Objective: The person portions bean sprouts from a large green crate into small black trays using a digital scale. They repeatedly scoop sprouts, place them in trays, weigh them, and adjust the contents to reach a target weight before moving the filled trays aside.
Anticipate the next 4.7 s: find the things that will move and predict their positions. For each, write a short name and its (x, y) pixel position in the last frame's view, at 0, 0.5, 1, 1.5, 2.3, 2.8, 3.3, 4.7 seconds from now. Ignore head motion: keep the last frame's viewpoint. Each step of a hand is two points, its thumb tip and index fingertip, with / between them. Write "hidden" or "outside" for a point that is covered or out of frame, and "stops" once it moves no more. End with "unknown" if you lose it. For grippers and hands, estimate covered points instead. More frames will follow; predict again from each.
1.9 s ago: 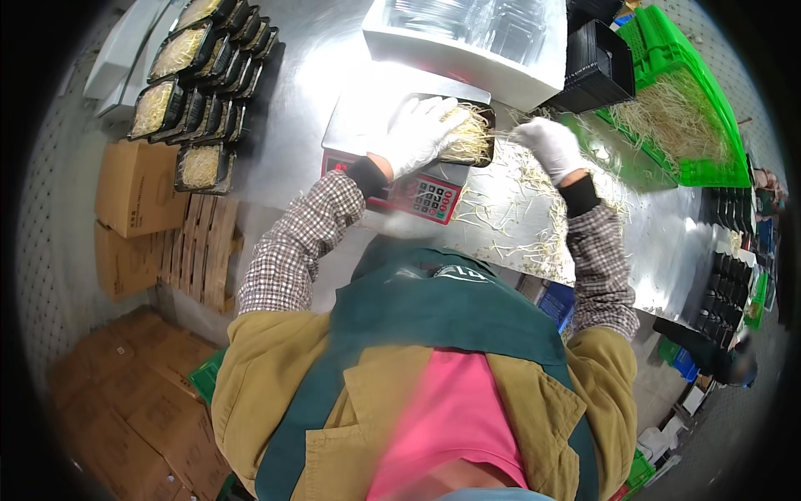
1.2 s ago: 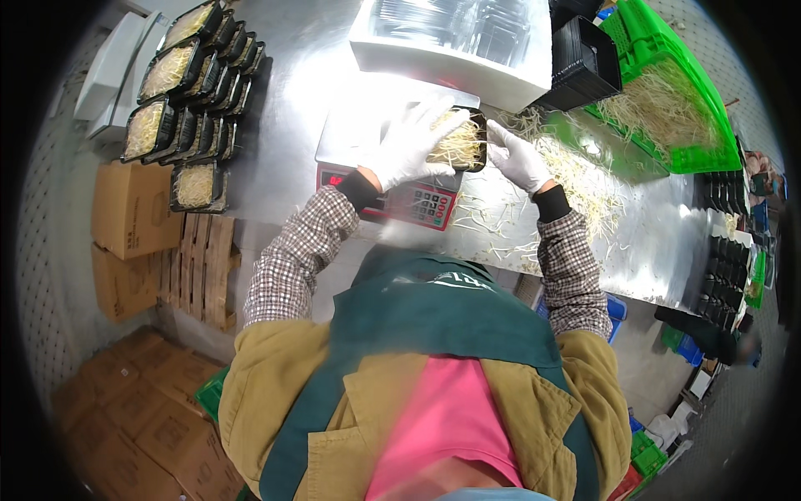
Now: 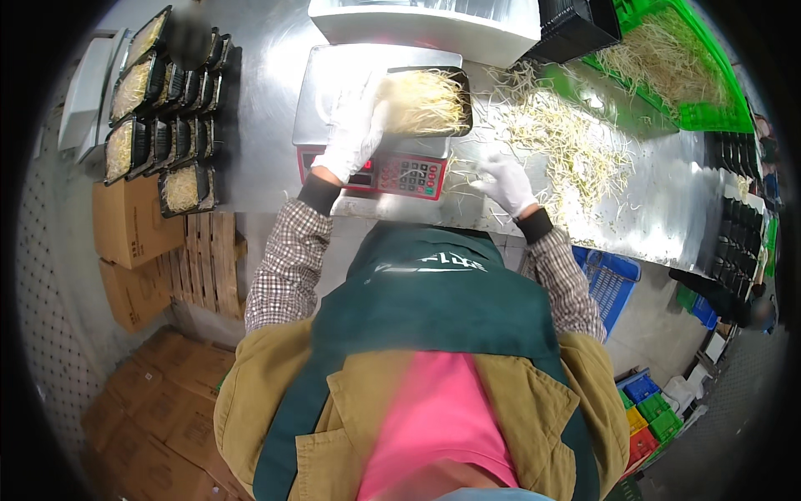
clear plastic tray lid: hidden hidden hidden hidden hidden hidden outside (423, 109)
left hand: (383, 105)/(380, 73) (398, 191)/(390, 176) (412, 165)/(413, 159) (375, 79)/(368, 63) (417, 99)/(411, 81) (323, 115)/(336, 99) (405, 107)/(407, 97) (413, 91)/(402, 67)
right hand: (472, 186)/(474, 169) (463, 195)/(451, 157) (473, 169)/(479, 168) (518, 119)/(515, 114) (427, 104)/(414, 84) outside outside (451, 86)/(460, 79)

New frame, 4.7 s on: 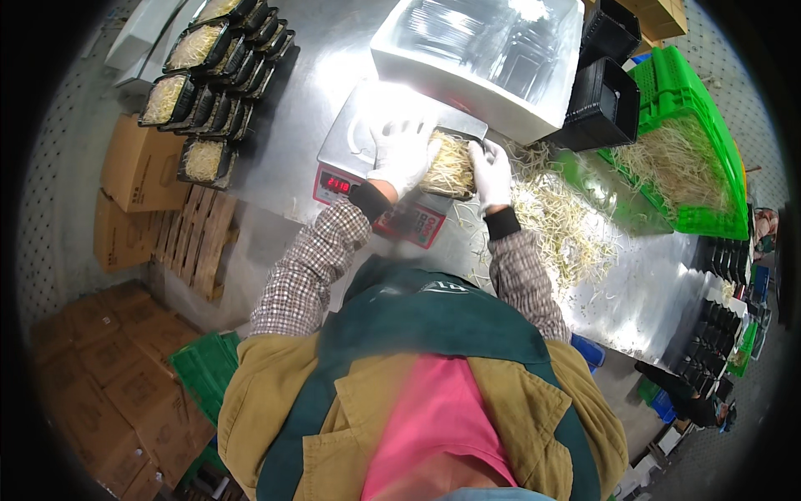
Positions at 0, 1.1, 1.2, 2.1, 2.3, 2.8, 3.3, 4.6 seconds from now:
black tray full of bean sprouts: (441, 163) (215, 160) (198, 158) stops
clear plastic tray lid: (441, 163) (213, 160) (197, 157) stops
loose pile of bean sprout scraps: (559, 228) hidden hidden (542, 244) (547, 247) (541, 263) (541, 266) (542, 271)
left hand: (437, 144)/(434, 119) (187, 187)/(181, 176) (171, 181)/(167, 173) (487, 191)/(475, 160) (497, 171)/(481, 144) (533, 237)/(543, 213) (539, 262)/(549, 236) (522, 289)/(533, 264)
right hand: (471, 148)/(481, 144) (325, 197)/(320, 158) (353, 191)/(346, 162) (560, 240)/(577, 226) (609, 261)/(630, 262) (565, 241)/(562, 223) (558, 257)/(561, 239) (550, 299)/(567, 260)

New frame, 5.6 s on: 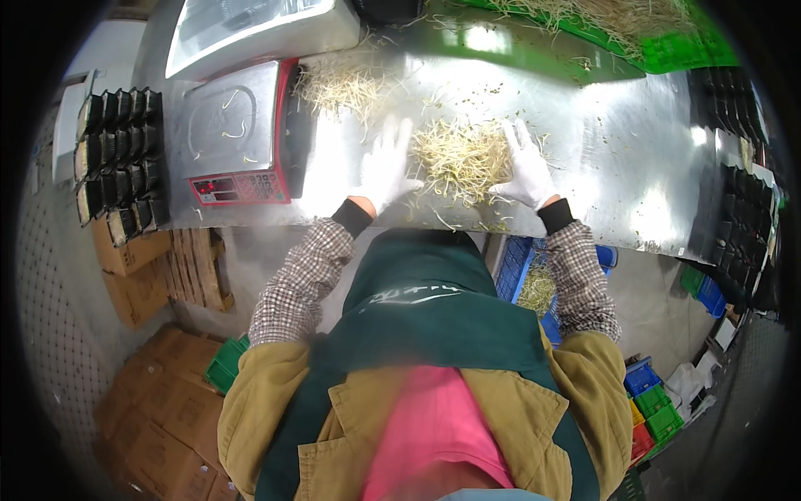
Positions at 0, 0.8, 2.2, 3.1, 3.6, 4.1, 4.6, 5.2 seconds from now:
loose pile of bean sprout scraps: (463, 159) (545, 285) stops
small handful of bean sprouts: (340, 89) (340, 89) (376, 94) (466, 139) (471, 146) (469, 165) stops
left hand: (418, 175)/(411, 121) (424, 202)/(399, 137) (337, 87)/(324, 72) (425, 122)/(454, 98) (450, 159)/(449, 158) (478, 138)/(482, 131) (442, 124)/(441, 115) (446, 67)/(442, 59)
right hand: (494, 175)/(499, 120) (518, 150)/(549, 130) (422, 90)/(446, 60) (478, 162)/(507, 119) (478, 168)/(497, 140) (464, 182)/(488, 145) (487, 180)/(500, 165) (455, 178)/(498, 155)

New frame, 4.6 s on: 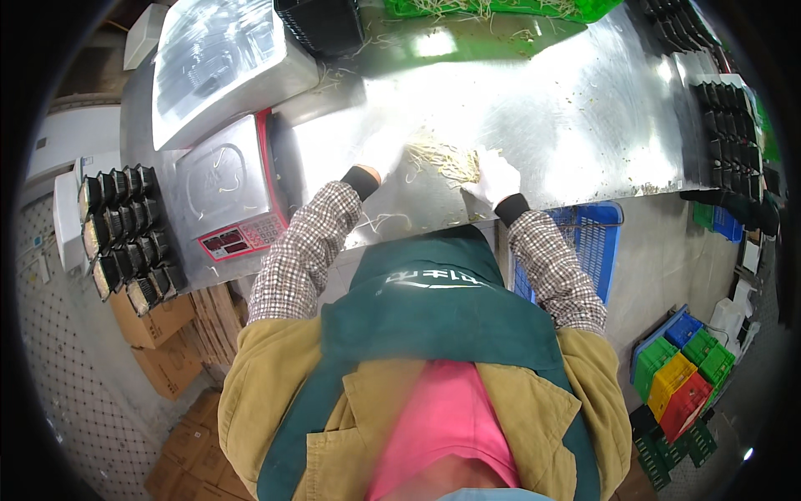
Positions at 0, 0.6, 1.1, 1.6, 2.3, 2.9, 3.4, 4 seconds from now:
black plastic tray: hidden hidden (323, 14) (404, 130) (369, 119) (312, 147) (321, 99) (321, 99)
small handful of bean sprouts: (451, 160) (446, 160) (507, 160) (479, 149) (375, 121) (315, 153) hidden hidden
left hand: (414, 133)/(412, 125) (399, 79)/(393, 73) outside (421, 171)/(424, 165) (349, 149)/(348, 146) (300, 179)/(291, 170) (507, 9)/outside outside
right hand: (471, 173)/(480, 156) (442, 180)/(475, 147) (504, 156)/(500, 141) (468, 124)/(458, 115) (398, 235)/(392, 224) (544, 186)/(547, 172) (617, 48)/(643, 21) outside

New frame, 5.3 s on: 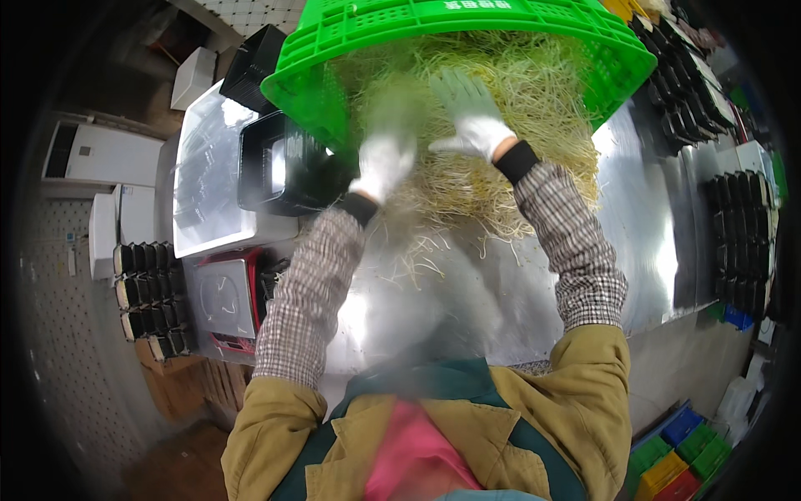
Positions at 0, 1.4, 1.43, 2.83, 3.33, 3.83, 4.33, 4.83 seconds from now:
large bundle of bean sprouts: (457, 144) (408, 192) (402, 196) (415, 299) (413, 300) (420, 297) stops
left hand: (410, 142)/(398, 114) (394, 216)/(425, 199) (391, 223)/(423, 205) (393, 287)/(395, 258) (400, 283)/(398, 240) (398, 279)/(399, 231) (401, 275)/(397, 225) (403, 272)/(405, 230)
right hand: (429, 144)/(436, 84) (407, 203)/(418, 161) (403, 210)/(413, 164) (469, 298)/(473, 282) (447, 292)/(455, 241) (471, 286)/(468, 235) (469, 267)/(458, 226) (492, 268)/(491, 261)

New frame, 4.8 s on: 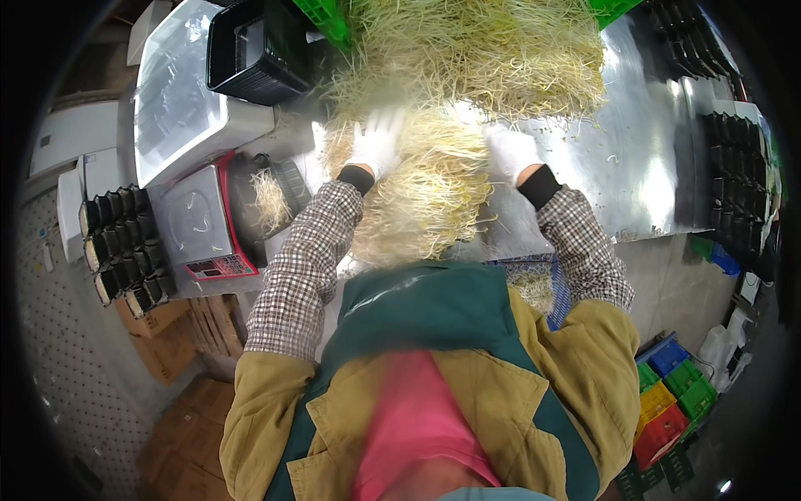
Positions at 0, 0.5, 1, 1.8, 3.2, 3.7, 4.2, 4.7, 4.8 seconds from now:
large bundle of bean sprouts: (419, 185) (417, 185) (412, 175) (410, 180) (403, 162) (387, 164) (397, 163) (386, 167) (384, 169)
left hand: (397, 155)/(399, 108) (389, 176)/(396, 118) (389, 213)/(395, 154) (402, 200)/(393, 153) (387, 196)/(405, 166) (390, 227)/(376, 196) (385, 193)/(382, 167) (345, 201)/(350, 191) (343, 208)/(347, 196)
right hand: (500, 147)/(497, 141) (496, 201)/(506, 152) (461, 183)/(459, 156) (490, 188)/(488, 180) (531, 169)/(528, 162) (414, 168)/(409, 130) (390, 158)/(403, 120) (426, 123)/(441, 93) (416, 139)/(437, 99)

